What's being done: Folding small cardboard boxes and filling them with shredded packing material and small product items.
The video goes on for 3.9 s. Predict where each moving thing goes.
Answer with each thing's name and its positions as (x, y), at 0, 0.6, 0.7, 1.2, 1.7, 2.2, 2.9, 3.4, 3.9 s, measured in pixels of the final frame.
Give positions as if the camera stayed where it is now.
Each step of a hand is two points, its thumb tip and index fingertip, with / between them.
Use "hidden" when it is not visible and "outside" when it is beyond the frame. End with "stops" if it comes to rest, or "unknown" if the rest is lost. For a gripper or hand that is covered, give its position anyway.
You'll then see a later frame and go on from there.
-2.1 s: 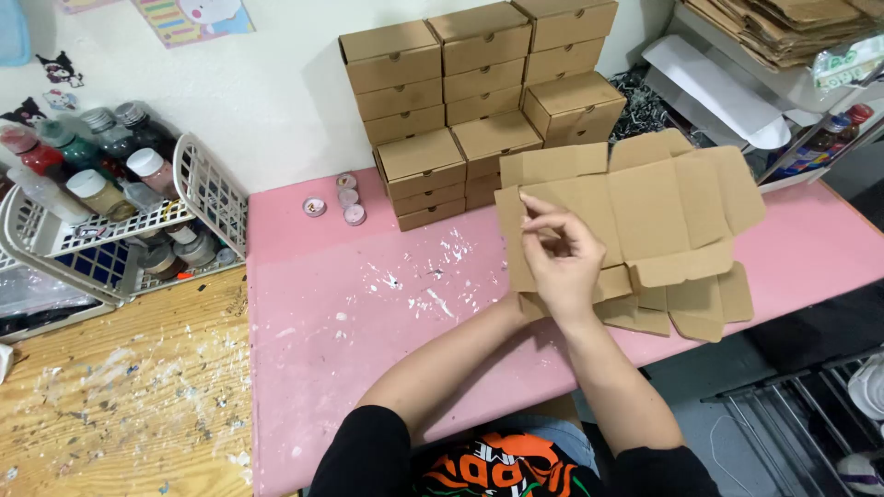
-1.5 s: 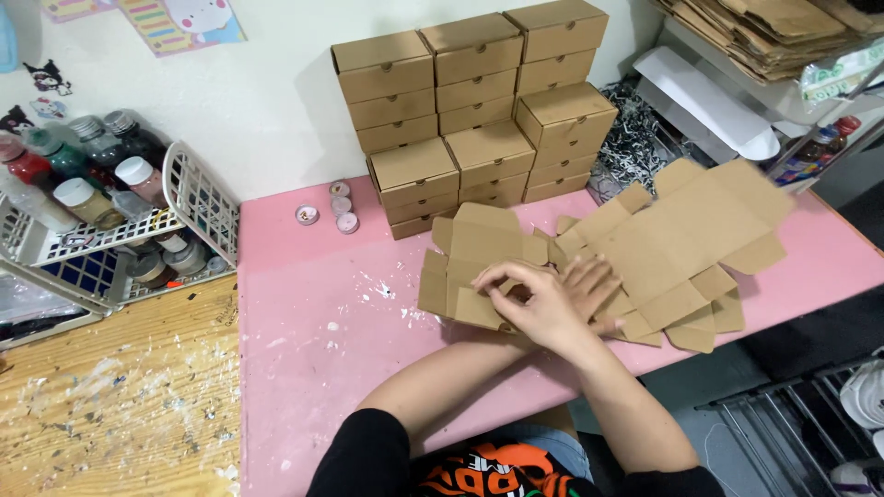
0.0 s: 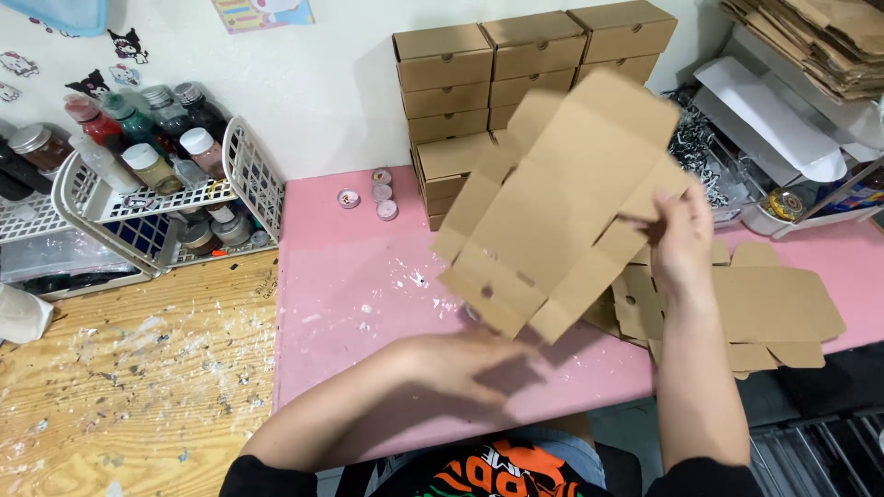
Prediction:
brown cardboard mailer box: (559, 207) (557, 178) (547, 199) (536, 160) (518, 162) (516, 156) (521, 194) (519, 209) (526, 211)
left hand: (506, 415)/(538, 365) (509, 240)/(456, 144) (510, 249)/(481, 153) (497, 243)/(462, 197) (489, 235)/(449, 209) (448, 234)/(445, 189) (456, 244)/(457, 214) (486, 254)/(455, 211) (491, 307)/(487, 184)
right hand: (660, 191)/(658, 180) (616, 176)/(615, 171) (614, 178)/(614, 169) (616, 194)/(599, 157) (583, 205)/(575, 176) (592, 232)/(600, 167) (595, 222)/(595, 171) (600, 220)/(590, 178) (579, 234)/(580, 177)

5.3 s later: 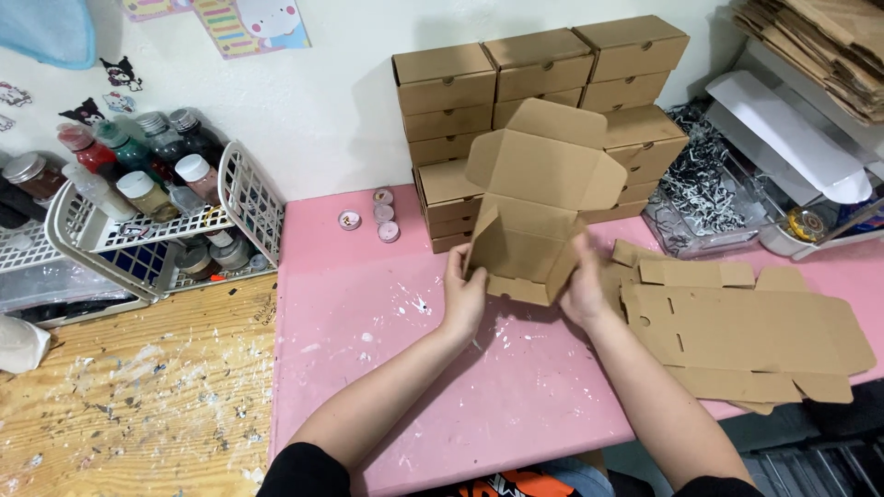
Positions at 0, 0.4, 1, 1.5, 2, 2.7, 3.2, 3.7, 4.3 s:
brown cardboard mailer box: (535, 214) (544, 229) (526, 274) (517, 270) (534, 275) stops
bunch of black and white shredded paper: hidden hidden hidden hidden hidden (721, 182) (674, 165) (573, 177) (526, 268)
left hand: (486, 271)/(482, 250) (494, 258)/(488, 242) (490, 257)/(496, 269) (490, 263)/(474, 244) (559, 260)/(556, 234) (701, 187)/(710, 168) (666, 151)/(671, 148) (569, 170)/(574, 171) (523, 260)/(530, 245)
right hand: (569, 246)/(552, 229) (559, 251)/(560, 226) (560, 249)/(549, 255) (602, 229)/(616, 205) (692, 201)/(712, 176) (707, 214)/(727, 163) (684, 207)/(693, 162) (708, 184)/(735, 150) (547, 292)/(538, 275)

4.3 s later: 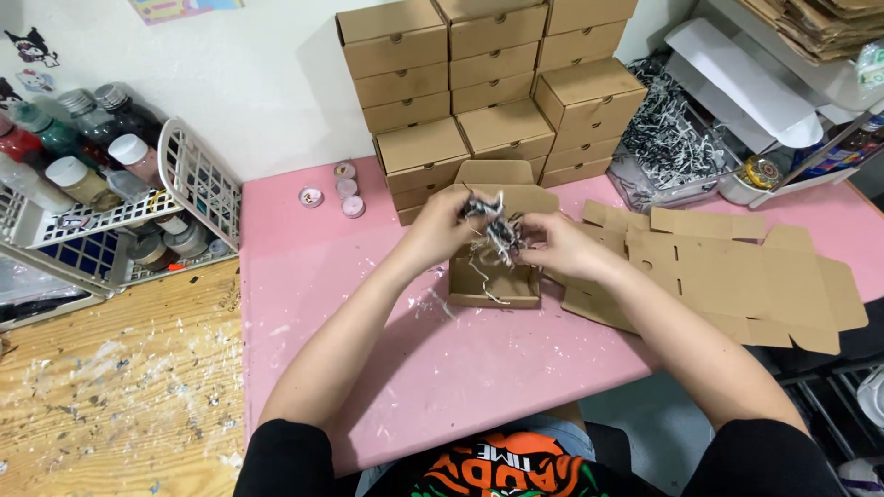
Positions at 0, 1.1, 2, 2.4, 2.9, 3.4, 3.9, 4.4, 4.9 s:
bunch of black and white shredded paper: (496, 232) (483, 286) (502, 276) (509, 268) (521, 257) (514, 264) (475, 286) stops
small clear plastic bag: hidden hidden hidden hidden (645, 166) (643, 146) (562, 135) (471, 254) (466, 270)
left hand: (492, 224)/(498, 209) (476, 277)/(483, 274) (491, 276)/(487, 267) (516, 302)/(502, 277) (518, 301)/(503, 283) (517, 301)/(502, 279) (514, 259)/(503, 230) (464, 220)/(461, 225) (470, 243)/(466, 238)
right hand: (519, 255)/(509, 239) (517, 284)/(498, 274) (536, 271)/(511, 277) (660, 144)/(653, 136) (633, 182)/(642, 157) (656, 134)/(649, 127) (607, 152)/(613, 150) (493, 243)/(502, 185) (489, 247)/(491, 232)

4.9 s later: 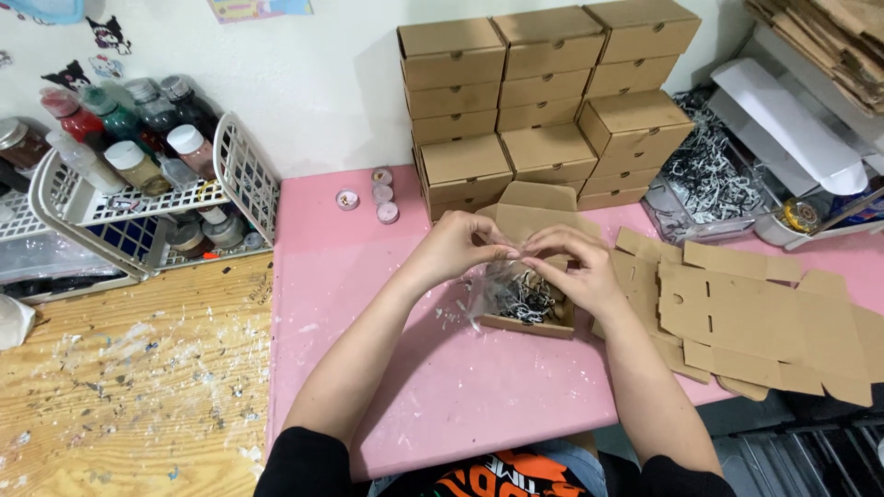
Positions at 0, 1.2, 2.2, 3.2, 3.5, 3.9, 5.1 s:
brown cardboard mailer box: (532, 262) (532, 262) (532, 262) (532, 262) (532, 262) (532, 262) (551, 275)
small clear plastic bag: (504, 280) (414, 197) (428, 188) (502, 284) (509, 277) (543, 262) (542, 307)
small round pink container: (388, 213) (388, 213) (410, 298) (512, 247) (510, 255) (541, 256) (541, 308)
left hand: (510, 254)/(506, 249) (406, 198)/(401, 185) (421, 189)/(420, 180) (503, 264)/(503, 253) (513, 240)/(511, 227) (528, 243)/(518, 225) (515, 345)/(508, 274)
right hand: (530, 260)/(533, 245) (454, 262)/(450, 241) (416, 316)/(409, 291) (539, 253)/(506, 223) (534, 253)/(529, 210) (559, 242)/(543, 238) (577, 288)/(584, 283)

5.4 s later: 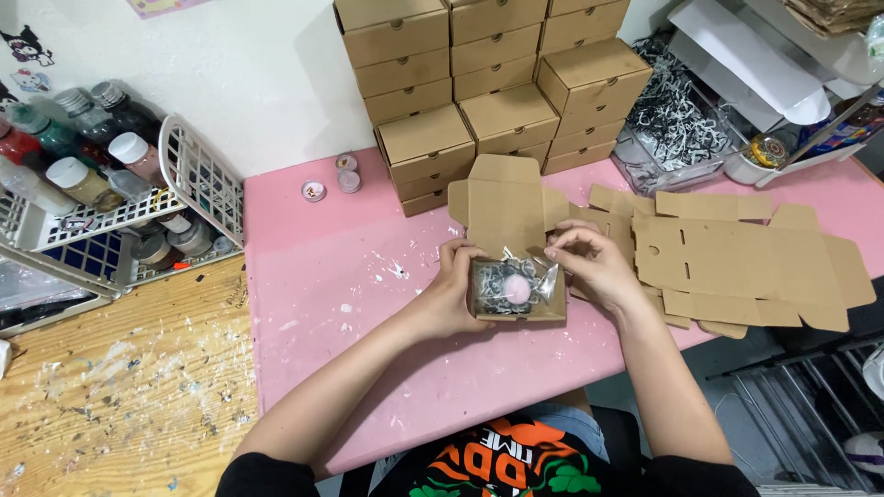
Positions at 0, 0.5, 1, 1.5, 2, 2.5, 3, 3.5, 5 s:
brown cardboard mailer box: (512, 248) (507, 226) (493, 226) (496, 236) (488, 244) (485, 241) (492, 214) (510, 83) (513, 77)
brown cardboard mailer box: (750, 261) (750, 261) (750, 261) (750, 261) (750, 261) (750, 261) (750, 261) (750, 261) (638, 231)
bunch of black and white shredded paper: (511, 290) (507, 266) (487, 241) (487, 243) hidden hidden hidden hidden hidden
small clear plastic bag: (517, 286) (514, 263) (494, 238) (494, 237) hidden hidden hidden hidden hidden
small round pink container: (517, 289) (515, 266) (494, 242) (494, 242) hidden hidden hidden hidden hidden
left hand: (493, 327)/(483, 251) (499, 307)/(475, 227) (481, 270)/(443, 208) (480, 268)/(447, 218) (465, 252)/(451, 220) (478, 265)/(460, 232) (482, 261)/(462, 215) (499, 128)/(475, 85) (541, 216)/(561, 232)
right hand: (552, 255)/(555, 250) (553, 227)/(542, 228) (535, 234)/(529, 219) (560, 214)/(540, 208) (520, 252)/(515, 218) (506, 275)/(504, 234) (528, 233)/(529, 197) (576, 105)/(580, 66) (562, 244)/(554, 230)

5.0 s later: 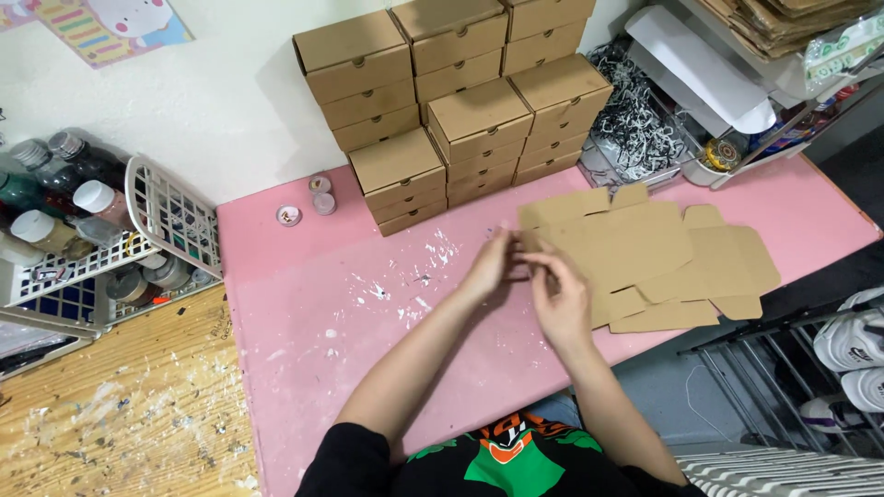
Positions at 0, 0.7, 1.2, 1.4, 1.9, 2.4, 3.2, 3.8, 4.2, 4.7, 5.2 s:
brown cardboard mailer box: (608, 251) (496, 263) (490, 259) (497, 260) (519, 262) (515, 238) (526, 264) (522, 272) (528, 265) (519, 256) (488, 205)
left hand: (516, 233)/(537, 247) (415, 263)/(426, 266) (403, 264)/(417, 240) (392, 284)/(430, 240) (473, 378)/(496, 266) (501, 319)/(462, 262) (483, 355)/(492, 245) (485, 280)/(485, 247) (498, 347)/(501, 244) (488, 283)/(468, 247) (463, 256)/(450, 230)
right hand: (537, 267)/(527, 254) (571, 282)/(581, 246) (555, 272)/(603, 240) (545, 280)/(599, 239) (549, 249)/(562, 222) (571, 240)/(576, 208) (571, 263)/(554, 249) (563, 327)/(567, 256) (542, 287)/(566, 247) (550, 296)/(568, 239) (509, 243)/(507, 234)

